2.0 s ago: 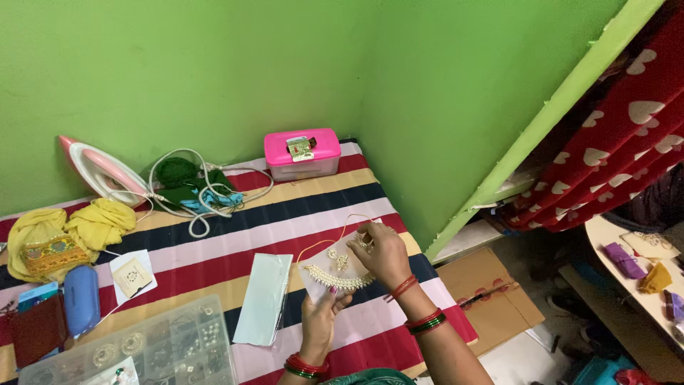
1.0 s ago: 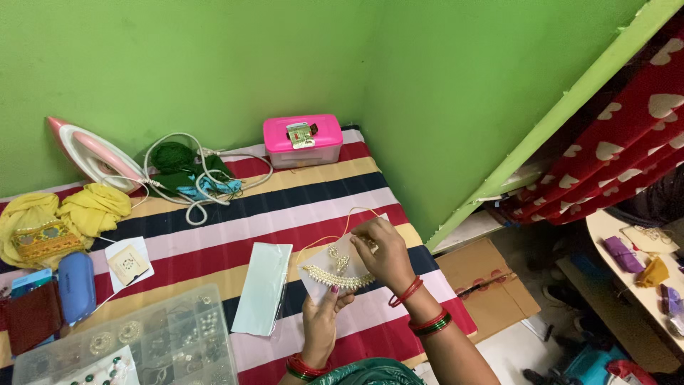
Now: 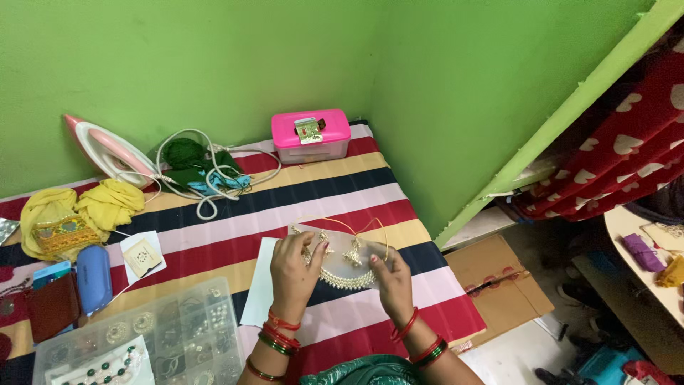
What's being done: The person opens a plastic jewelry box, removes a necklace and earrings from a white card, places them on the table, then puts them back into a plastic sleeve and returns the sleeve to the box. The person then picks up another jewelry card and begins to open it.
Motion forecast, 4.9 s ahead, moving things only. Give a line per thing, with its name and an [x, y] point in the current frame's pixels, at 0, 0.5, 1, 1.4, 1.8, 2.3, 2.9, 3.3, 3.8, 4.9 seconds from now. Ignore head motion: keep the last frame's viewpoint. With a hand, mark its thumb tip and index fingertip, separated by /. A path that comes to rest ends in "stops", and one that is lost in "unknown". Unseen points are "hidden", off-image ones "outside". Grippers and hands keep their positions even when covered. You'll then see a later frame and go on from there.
translucent card with gold necklace and earrings: [340, 260] [342, 267] [339, 271] [342, 269] [360, 261] [398, 254] [358, 256] [341, 243] [359, 280] [378, 276]
clear plastic sleeve with white insert: [260, 282] [260, 282] [260, 282] [260, 282] [260, 282] [260, 282] [260, 282] [260, 282] [260, 282] [282, 287]
left hand: [322, 245]/[311, 236] [322, 246]/[315, 236] [323, 253]/[314, 242] [323, 253]/[314, 242] [316, 251]/[304, 236] [300, 252]/[296, 232] [319, 261]/[326, 252] [305, 254]/[311, 242] [321, 271]/[329, 262] [281, 290]/[259, 277]
right hand: [374, 258]/[371, 248] [374, 277]/[373, 264] [362, 300]/[364, 289] [371, 293]/[370, 282] [407, 266]/[406, 257] [444, 253]/[443, 242] [401, 241]/[400, 235] [372, 278]/[361, 273] [374, 228]/[373, 232] [387, 268]/[382, 263]

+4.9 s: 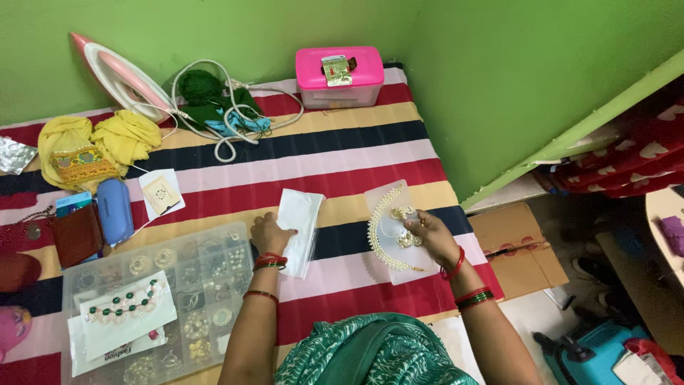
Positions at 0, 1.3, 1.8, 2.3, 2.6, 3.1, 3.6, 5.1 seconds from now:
translucent card with gold necklace and earrings: [395, 231] [419, 258] [440, 254] [438, 254] [436, 252] [432, 248] [421, 254] [395, 259]
clear plastic sleeve with white insert: [298, 232] [377, 227] [374, 255] [373, 251] [377, 249] [368, 212] [351, 210] [374, 239]
left hand: [296, 234]/[274, 219] [353, 221]/[356, 210] [364, 259]/[368, 255] [364, 269]/[371, 244] [362, 267]/[371, 223] [334, 193]/[336, 191] [354, 232]/[351, 230] [372, 238]/[363, 236]
right hand: [407, 224]/[401, 219] [429, 248]/[422, 241] [448, 246]/[442, 239] [448, 246]/[443, 242] [448, 244]/[442, 240] [443, 239]/[436, 232] [429, 245]/[424, 242] [401, 249]/[399, 247]

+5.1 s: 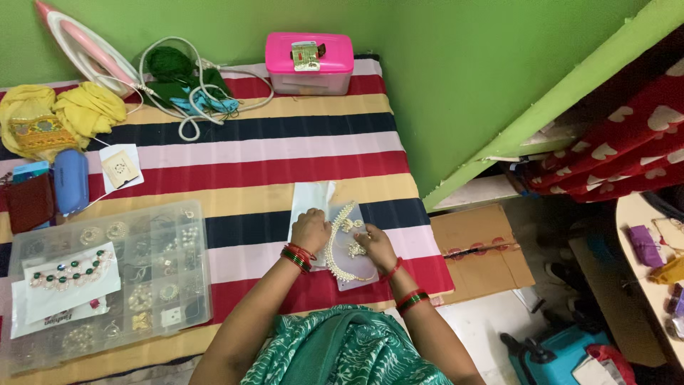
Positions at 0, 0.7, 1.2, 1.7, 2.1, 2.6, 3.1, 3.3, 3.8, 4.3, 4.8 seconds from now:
translucent card with gold necklace and earrings: [349, 246] [345, 234] [332, 220] [336, 220] [332, 216] [340, 215] [347, 231] [350, 232] [346, 240] [345, 243] [342, 244]
clear plastic sleeve with white insert: [311, 217] [309, 226] [315, 225] [319, 225] [323, 213] [329, 214] [346, 231] [350, 233] [347, 243] stops
left hand: [328, 224]/[320, 222] [339, 238]/[337, 227] [356, 243]/[355, 236] [289, 215]/[305, 207] [290, 212]/[313, 198] [271, 211]/[276, 198] [320, 199]/[326, 203] [326, 203]/[329, 207] [327, 214]/[326, 222] [327, 229]/[325, 224] [328, 225]/[324, 224]
right hand: [356, 236]/[354, 235] [349, 227]/[348, 225] [346, 232]/[341, 224] [340, 214]/[336, 205] [330, 201]/[332, 186] [342, 200]/[342, 194] [350, 219]/[340, 209] [355, 221]/[343, 215] [351, 228]/[347, 226] [349, 239]/[347, 235] [361, 236]/[359, 235]

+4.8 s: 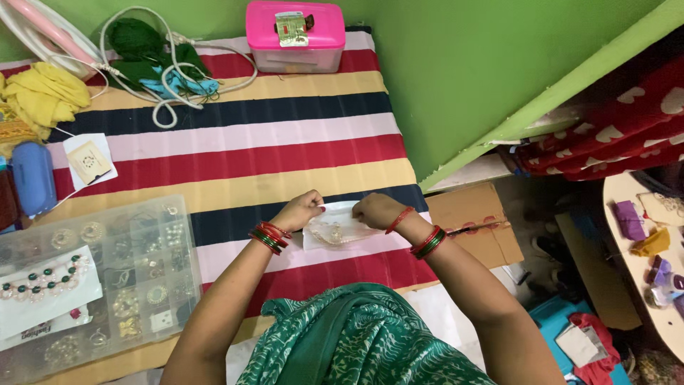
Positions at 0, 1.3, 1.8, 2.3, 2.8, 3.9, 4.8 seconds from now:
translucent card with gold necklace and earrings: [340, 229] [342, 224] [340, 222] [328, 181] [330, 181] [307, 194] [311, 191]
clear plastic sleeve with white insert: [340, 227] [340, 221] [340, 219] [328, 177] [332, 174] [307, 187] [313, 183]
left hand: [324, 209]/[319, 208] [315, 200]/[298, 175] [306, 220]/[290, 204] [277, 196]/[294, 186] [302, 191]/[313, 172] [276, 198]/[293, 178] [300, 210]/[307, 191]
right hand: [359, 219]/[356, 218] [381, 184]/[384, 183] [378, 208]/[389, 192] [371, 196]/[377, 185] [425, 178]/[397, 173] [341, 225]/[334, 214] [337, 191]/[338, 176]

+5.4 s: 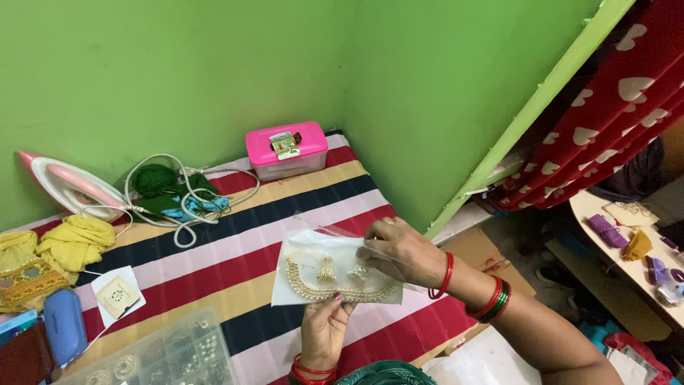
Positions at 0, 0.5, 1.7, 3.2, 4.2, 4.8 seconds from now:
translucent card with gold necklace and earrings: [339, 273] [335, 274] [337, 283] [335, 278] [331, 275] [319, 267]
clear plastic sleeve with white insert: [338, 267] [334, 268] [336, 279] [337, 270] [332, 267] [319, 261]
left hand: [336, 296]/[335, 277] [333, 292]/[331, 273] [332, 303]/[328, 283] [329, 298]/[324, 276] [326, 295]/[323, 274] [316, 289]/[305, 269]
right hand: [368, 267]/[363, 256] [372, 270]/[371, 261] [381, 270]/[378, 263] [386, 246]/[381, 241] [395, 234]/[374, 242] [382, 267]/[363, 244]

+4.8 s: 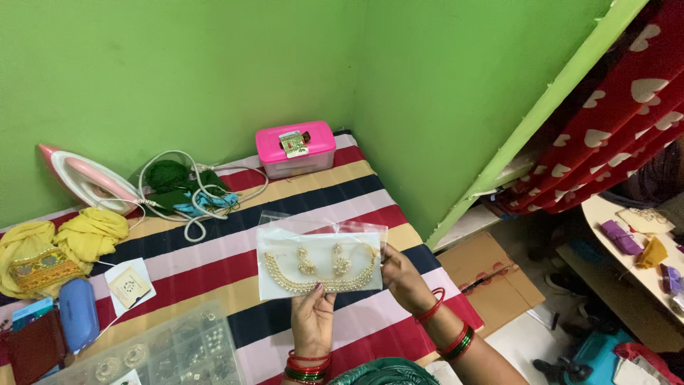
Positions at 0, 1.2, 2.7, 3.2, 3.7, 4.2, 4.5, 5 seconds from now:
translucent card with gold necklace and earrings: [321, 265] [346, 279] [348, 294] [347, 303] [347, 306] [351, 306] [351, 304] [359, 294]
clear plastic sleeve with white insert: [321, 259] [347, 271] [348, 289] [347, 300] [347, 306] [351, 306] [351, 304] [359, 294]
left hand: [318, 287]/[307, 267] [297, 261]/[305, 262] [309, 289]/[315, 281] [318, 307]/[311, 297] [313, 292]/[311, 296] [314, 289]/[307, 295] [312, 285]/[306, 289] [307, 311]/[308, 312]
right hand: [383, 267]/[365, 244] [389, 257]/[384, 255] [387, 279]/[378, 275] [373, 303]/[377, 289] [373, 284]/[386, 288] [381, 281]/[388, 290] [383, 279]/[389, 285] [392, 276]/[394, 284]

